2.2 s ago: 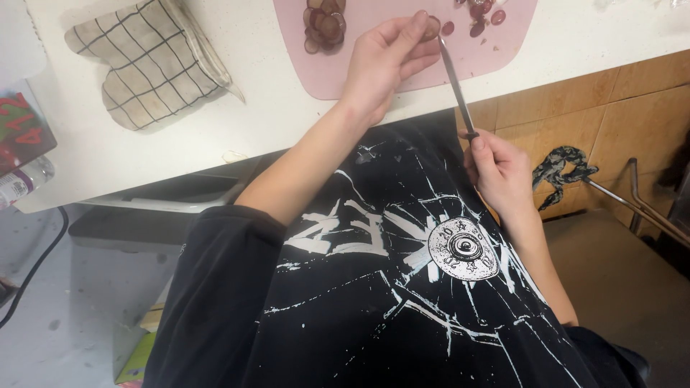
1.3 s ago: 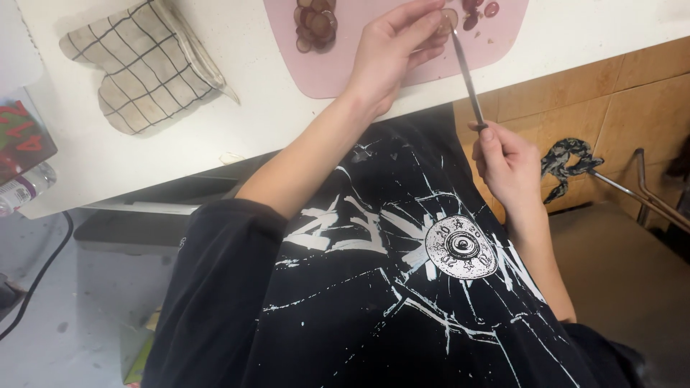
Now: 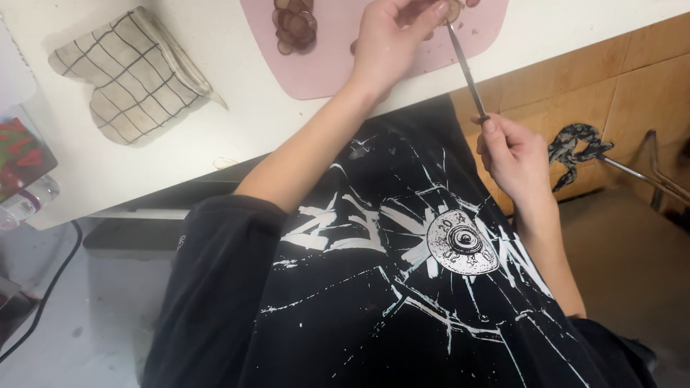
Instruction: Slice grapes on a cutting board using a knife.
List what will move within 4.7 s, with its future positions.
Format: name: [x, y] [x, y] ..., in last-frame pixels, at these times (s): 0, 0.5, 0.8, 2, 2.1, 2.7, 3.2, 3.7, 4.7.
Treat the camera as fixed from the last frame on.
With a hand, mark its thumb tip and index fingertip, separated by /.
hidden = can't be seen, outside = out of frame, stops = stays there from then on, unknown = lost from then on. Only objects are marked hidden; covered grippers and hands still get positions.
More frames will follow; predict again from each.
knife with black handle: [471, 86] [470, 80] [459, 91] [470, 91] [476, 87] [468, 75] [469, 71] [469, 76] [459, 80]
grape end piece: [355, 47] [355, 47] [355, 47] [355, 47] [355, 47] [355, 47] [355, 47] [331, 62] hidden
left hand: [446, 11]/[450, 7] [424, 33]/[420, 37] [392, 43]/[384, 54] stops
right hand: [488, 119]/[475, 123] [487, 112]/[476, 116] [476, 115]/[470, 116] [486, 117]/[480, 113] [489, 115]/[482, 111] [486, 103]/[477, 104] [490, 105]/[481, 104] [489, 108]/[481, 105] [480, 111]/[471, 110]

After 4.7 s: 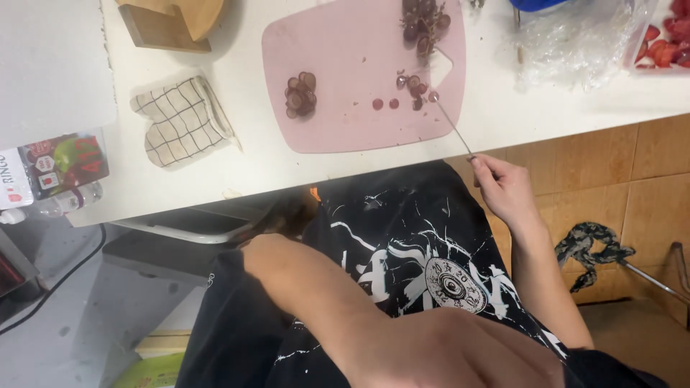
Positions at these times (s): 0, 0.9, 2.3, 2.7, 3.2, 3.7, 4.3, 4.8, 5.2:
knife with black handle: [458, 135] [458, 121] [447, 81] [451, 85] [391, 157] [438, 147] [421, 156] [424, 148] [430, 143]
dark red grape: hidden hidden [403, 58] [367, 100] [359, 169] [386, 136] [378, 143] stops
left hand: outside [420, 47]/[405, 33] [414, 60]/[410, 47] [378, 105]/[371, 88] [367, 174]/[358, 161] [393, 144]/[384, 133] [387, 150]/[379, 137] stops
right hand: [476, 160]/[470, 161] [476, 146]/[467, 145] [461, 101]/[460, 106] [462, 116]/[460, 122] [408, 171]/[410, 182] [449, 167]/[440, 173] [440, 173]/[434, 182] [431, 168]/[426, 179] [431, 167]/[425, 175]

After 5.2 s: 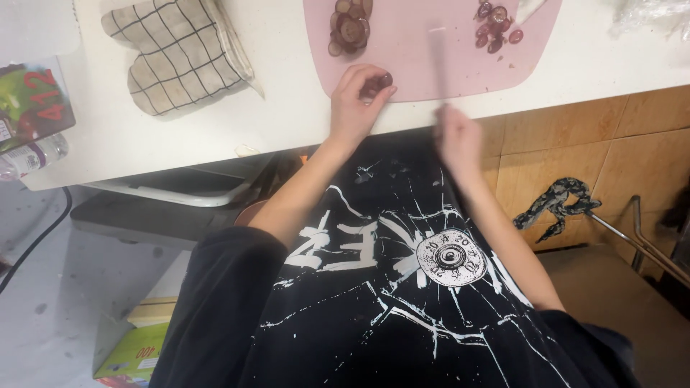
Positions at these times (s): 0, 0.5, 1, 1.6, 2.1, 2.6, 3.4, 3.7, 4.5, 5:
knife with black handle: [441, 84] [449, 92] [442, 105] [441, 97] [427, 88] [421, 76] [425, 89] [418, 79] [422, 88] [420, 87]
dark red grape: [382, 81] [388, 79] [408, 66] [407, 46] [408, 48] [408, 46] [405, 47] stops
left hand: [393, 89]/[384, 73] [395, 88]/[390, 73] [411, 75]/[408, 56] [410, 61]/[415, 41] [407, 59]/[405, 45] [407, 58]/[403, 47] [404, 58]/[401, 47] stops
right hand: [441, 113]/[430, 122] [458, 118]/[442, 126] [450, 133]/[437, 134] [449, 121]/[434, 126] [437, 112]/[425, 119] [431, 98]/[429, 111] [435, 114]/[430, 122] [428, 99]/[426, 108] [432, 113]/[428, 123] [429, 109]/[428, 119]

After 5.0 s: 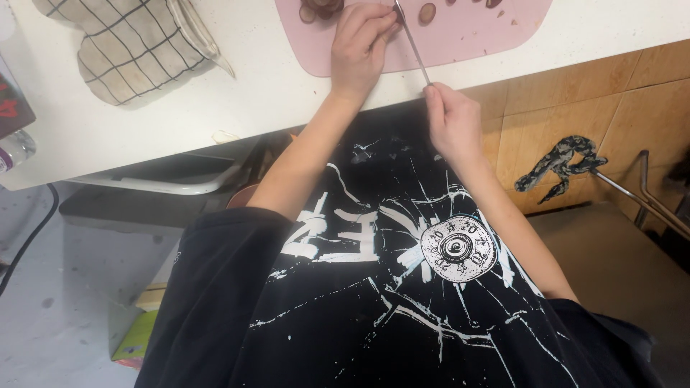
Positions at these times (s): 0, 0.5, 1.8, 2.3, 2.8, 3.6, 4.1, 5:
knife with black handle: [418, 59] [424, 68] [419, 60] [416, 54] [414, 47] [438, 88] [472, 83] [452, 121]
dark red grape: [394, 13] [394, 14] [393, 13] [393, 12] [394, 14] [391, 16] [393, 28] [420, 139]
left hand: [396, 25]/[392, 18] [392, 24]/[392, 14] [395, 21]/[390, 3] [394, 22]/[388, 7] [394, 23]/[388, 11] [386, 23]/[384, 6] [387, 42]/[381, 17] [401, 151]/[404, 148]
right hand: [429, 86]/[429, 97] [435, 99]/[434, 101] [431, 90]/[425, 103] [427, 81]/[425, 87] [425, 75]/[423, 78] [453, 120]/[450, 121] [485, 114]/[474, 120] [434, 141]/[432, 137]

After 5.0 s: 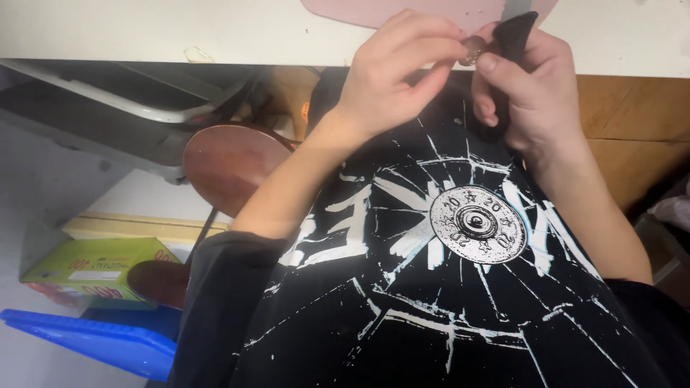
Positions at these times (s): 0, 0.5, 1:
left hand: [445, 64]/[457, 49] [450, 69]/[453, 49] outside
right hand: [486, 57]/[480, 56] [477, 69]/[478, 51] [488, 64]/[491, 54]

